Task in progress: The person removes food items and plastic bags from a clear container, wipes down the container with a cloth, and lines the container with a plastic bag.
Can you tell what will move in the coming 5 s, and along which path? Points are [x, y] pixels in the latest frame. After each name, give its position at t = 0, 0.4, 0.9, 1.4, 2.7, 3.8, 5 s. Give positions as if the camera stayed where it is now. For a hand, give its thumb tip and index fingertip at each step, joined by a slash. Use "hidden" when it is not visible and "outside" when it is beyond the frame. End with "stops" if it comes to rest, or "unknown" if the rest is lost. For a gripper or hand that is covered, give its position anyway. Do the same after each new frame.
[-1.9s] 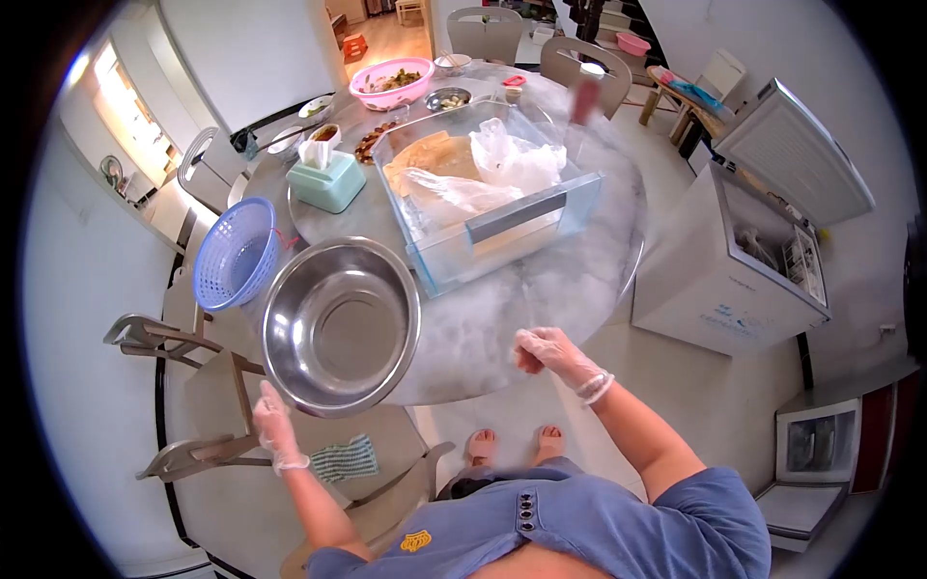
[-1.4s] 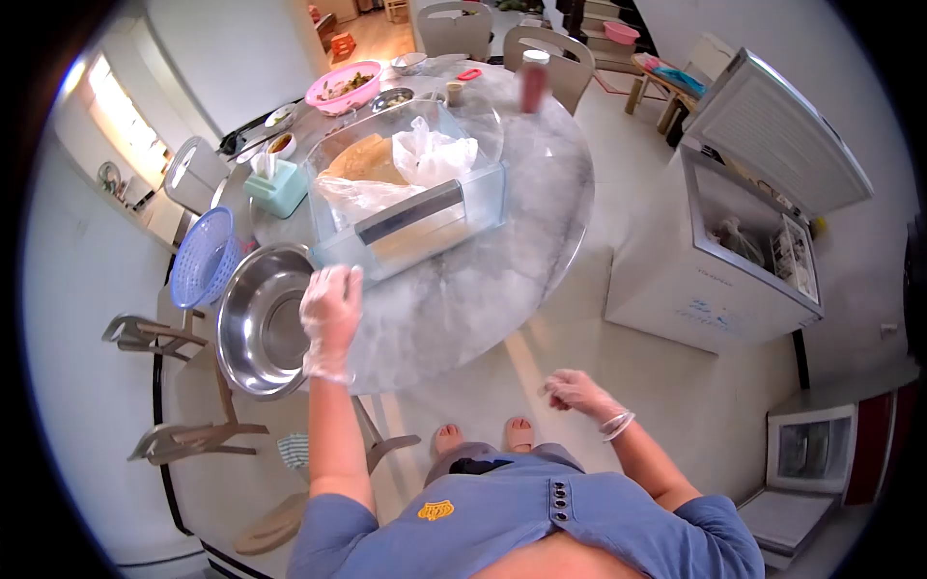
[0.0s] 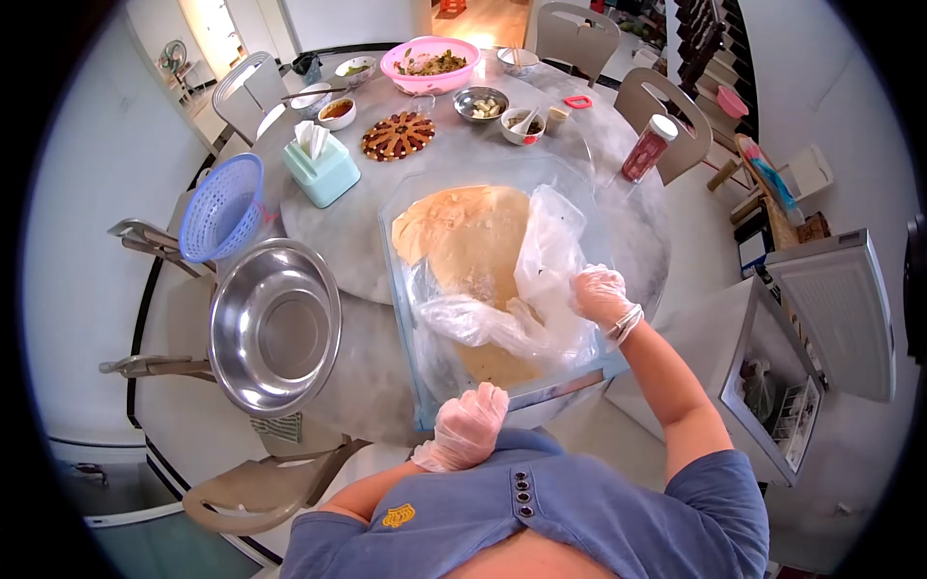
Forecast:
clear blue freezer drawer: [500, 289] [500, 309] [476, 323] stops
translucent plastic bag: [553, 263] [534, 275] [381, 236] [241, 279] [273, 325] [256, 303] [243, 295]
left hand: [500, 414]/[492, 407] [503, 449]/[486, 427] [354, 379]/[354, 365] [231, 307]/[228, 295] [251, 325]/[244, 320] [193, 302]/[206, 296] [223, 351]/[230, 353]
right hand: [577, 302]/[585, 290] [581, 283]/[580, 278] [415, 248]/[421, 244] [266, 294]/[264, 297] [270, 300]/[258, 283] [274, 276]/[267, 259] [229, 235]/[230, 233]

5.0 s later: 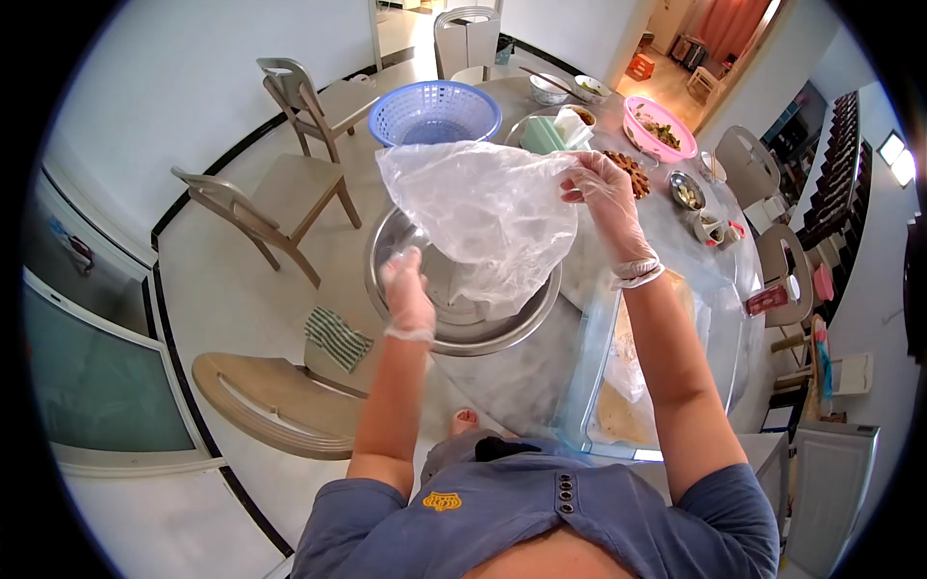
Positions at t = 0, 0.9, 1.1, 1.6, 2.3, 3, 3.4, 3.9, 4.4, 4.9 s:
translucent plastic bag: [485, 214] [490, 201] [485, 201] [511, 192] [503, 184] [484, 212] [464, 217] [479, 205] [508, 207] [750, 286]
left hand: [412, 248]/[408, 254] [439, 276]/[432, 276] [483, 266]/[466, 266] [460, 276]/[469, 299] [446, 281]/[442, 285] [430, 175]/[427, 165] [419, 172]/[422, 163] [473, 165]/[466, 155] [499, 177]/[486, 148] [690, 271]/[708, 247]
right hand: [571, 165]/[563, 161] [589, 155]/[578, 155] [580, 155]/[573, 160] [598, 147]/[591, 146] [610, 135]/[606, 135] [563, 179]/[555, 160] [558, 235]/[552, 198] [545, 237]/[538, 201] [608, 238]/[599, 229] [796, 328]/[793, 316]

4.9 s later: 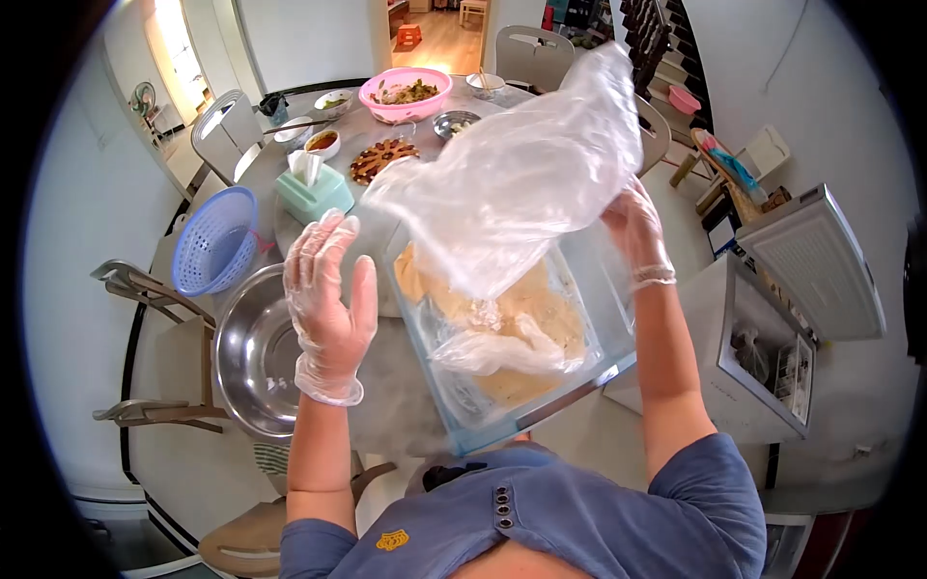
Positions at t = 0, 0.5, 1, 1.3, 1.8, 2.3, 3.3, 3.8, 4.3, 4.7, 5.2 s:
translucent plastic bag: [521, 181] [602, 202] [580, 208] stops
translucent plastic bag: [500, 349] [500, 349] [521, 343] [471, 304] [298, 302] [260, 344] [262, 314] [280, 283] [271, 264] [250, 291] [256, 293]
left hand: [359, 262]/[348, 229] [495, 301]/[494, 272] [465, 348]/[463, 348] [412, 331]/[415, 322] [245, 359]/[243, 347] [234, 354]/[244, 334] [223, 345]/[213, 337] [265, 374]/[266, 376] [248, 361]/[256, 352] [257, 361]/[247, 370] [245, 360]/[222, 349]
right hand: [619, 176]/[609, 165] [642, 250]/[639, 249] [646, 258]/[660, 251] [584, 263]/[569, 228] [315, 248]/[313, 238] [259, 310]/[254, 318] [273, 272]/[276, 262] [272, 241]/[281, 233] [257, 221]/[267, 219] [252, 261]/[254, 258] [256, 264]/[259, 258]

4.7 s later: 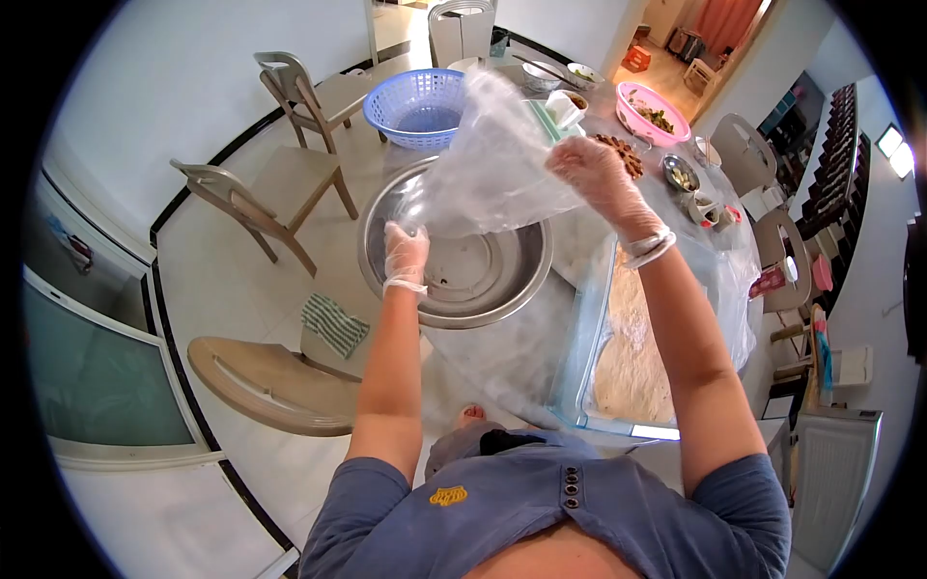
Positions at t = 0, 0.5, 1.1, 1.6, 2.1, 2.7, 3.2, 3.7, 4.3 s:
translucent plastic bag: [490, 166] [498, 173] [728, 214] [748, 311] [749, 293] stops
folded crinkled tan sheet: [624, 269] [624, 269] [624, 269] [624, 269] [642, 280] [638, 292] [640, 293] [628, 300] [627, 303]
left hand: [424, 226]/[400, 227] [426, 217]/[406, 191] [609, 214]/[597, 172] [660, 272]/[663, 253] [633, 259]/[627, 248] [632, 282]/[616, 269] [630, 281]/[621, 273] [621, 286]/[611, 280] [620, 290]/[610, 284]
right hand: [561, 150]/[560, 148] [575, 157]/[574, 153] [808, 286]/[804, 276] [746, 386]/[742, 388] [735, 368]/[731, 371] [753, 349]/[748, 349] [672, 354]/[680, 347] [671, 361]/[677, 354] [677, 365]/[678, 362]

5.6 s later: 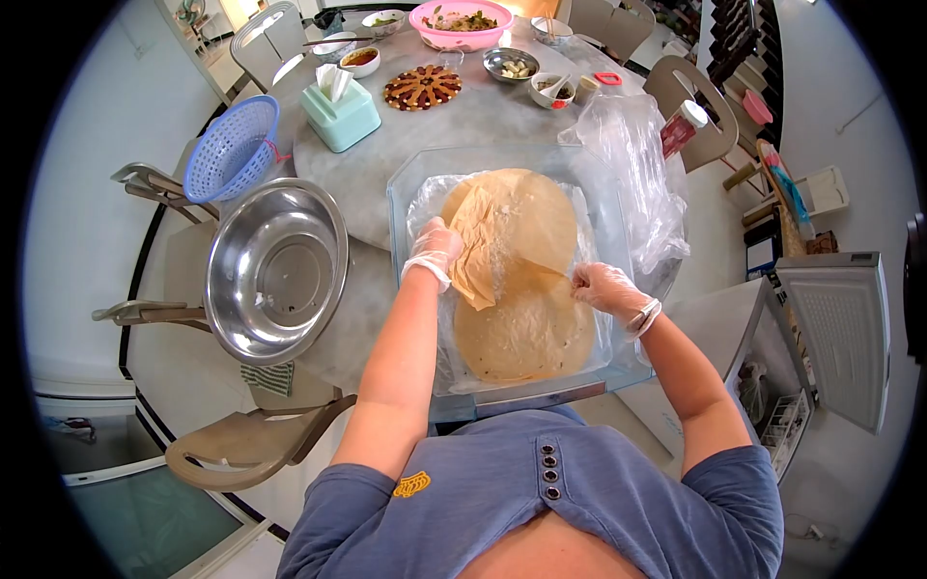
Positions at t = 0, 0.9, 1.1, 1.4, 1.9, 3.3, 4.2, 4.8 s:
folded crinkled tan sheet: [474, 243] [475, 241] [471, 238] [466, 238] [470, 238] [457, 219] [288, 246] [230, 306]
round tan sheets: [527, 279] [527, 277] [528, 274] [531, 274] [537, 273] [593, 260] [530, 250] [291, 270]
left hand: [452, 233]/[443, 231] [456, 234]/[445, 231] [462, 228]/[443, 228] [467, 220]/[445, 228] [460, 224]/[449, 227] [436, 209]/[436, 212] [262, 240]/[278, 228] [208, 308]/[211, 306]
right hand: [576, 296]/[579, 287] [550, 275]/[545, 274] [552, 277]/[546, 275] [553, 272]/[545, 272] [564, 269]/[557, 265] [641, 235]/[625, 229] [599, 178]/[575, 168] [280, 210]/[271, 211]

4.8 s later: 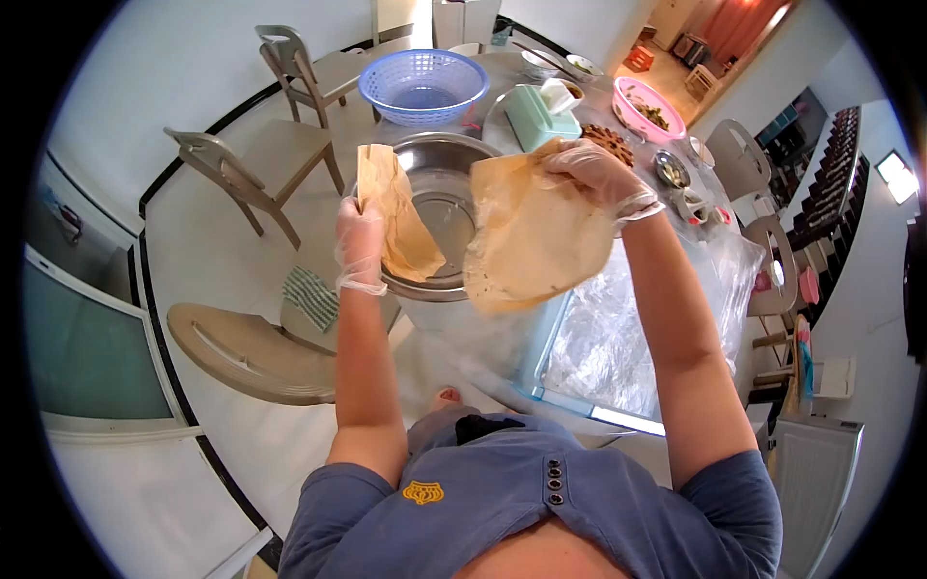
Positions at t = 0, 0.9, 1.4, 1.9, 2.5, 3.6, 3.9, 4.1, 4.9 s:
folded crinkled tan sheet: [395, 214] [390, 198] [371, 179] [446, 155] [610, 225] [642, 303] [640, 317] [634, 332] [602, 361]
round tan sheets: [539, 229] [460, 190] [455, 186] [592, 213] [636, 335] [643, 335] [659, 353] [659, 353] [630, 346]
left hand: [371, 199]/[366, 200] [382, 190]/[372, 200] [367, 183]/[358, 184] [424, 148]/[411, 148] [598, 203]/[590, 202] [650, 279]/[638, 274] [651, 293]/[646, 291] [634, 311]/[628, 310] [628, 321]/[633, 310]
right hand: [548, 175]/[535, 169] [503, 176]/[491, 171] [506, 173]/[491, 161] [642, 225]/[633, 208] [673, 330]/[667, 328] [642, 345]/[643, 314] [670, 311]/[652, 314] [659, 322]/[650, 324] [638, 330]/[642, 316]

